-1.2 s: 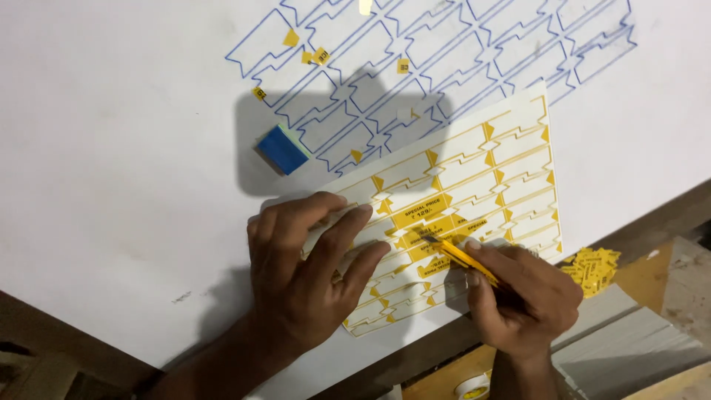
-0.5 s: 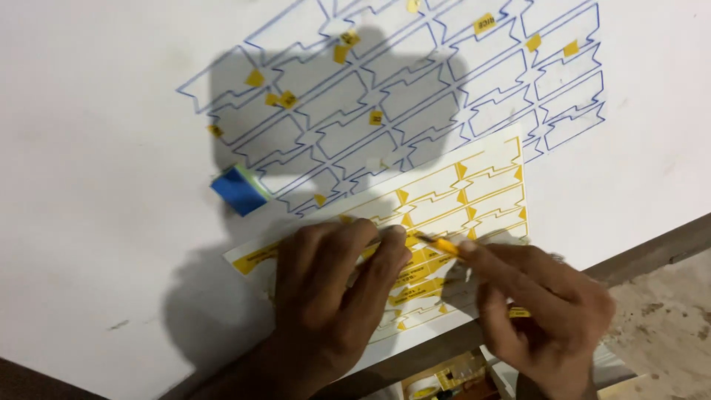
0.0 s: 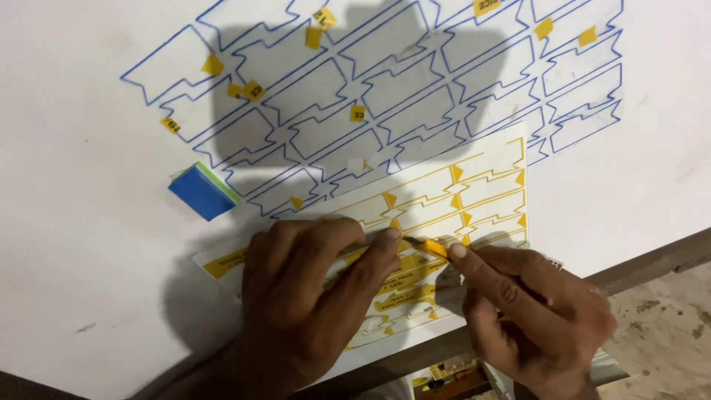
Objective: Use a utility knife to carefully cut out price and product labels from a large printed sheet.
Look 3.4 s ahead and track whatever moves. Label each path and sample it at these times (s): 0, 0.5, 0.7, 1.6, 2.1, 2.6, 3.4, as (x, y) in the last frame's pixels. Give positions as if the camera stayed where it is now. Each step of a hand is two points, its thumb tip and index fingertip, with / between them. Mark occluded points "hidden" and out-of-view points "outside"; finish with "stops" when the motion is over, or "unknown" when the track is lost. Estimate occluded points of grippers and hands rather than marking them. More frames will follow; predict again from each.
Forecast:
yellow utility knife: (438, 249) (437, 252) (437, 251) (440, 258) (470, 225) (444, 255) (492, 266)
left hand: (388, 267)/(392, 233) (392, 279)/(391, 238) (394, 281)/(391, 240) (385, 275)/(397, 240) (390, 279)/(393, 260) (390, 279)/(418, 239) (386, 289)/(394, 269)
right hand: (481, 274)/(463, 242) (479, 277)/(465, 246) (481, 277)/(469, 246) (486, 277)/(468, 241) (503, 235)/(498, 206) (481, 270)/(466, 241) (488, 280)/(527, 246)

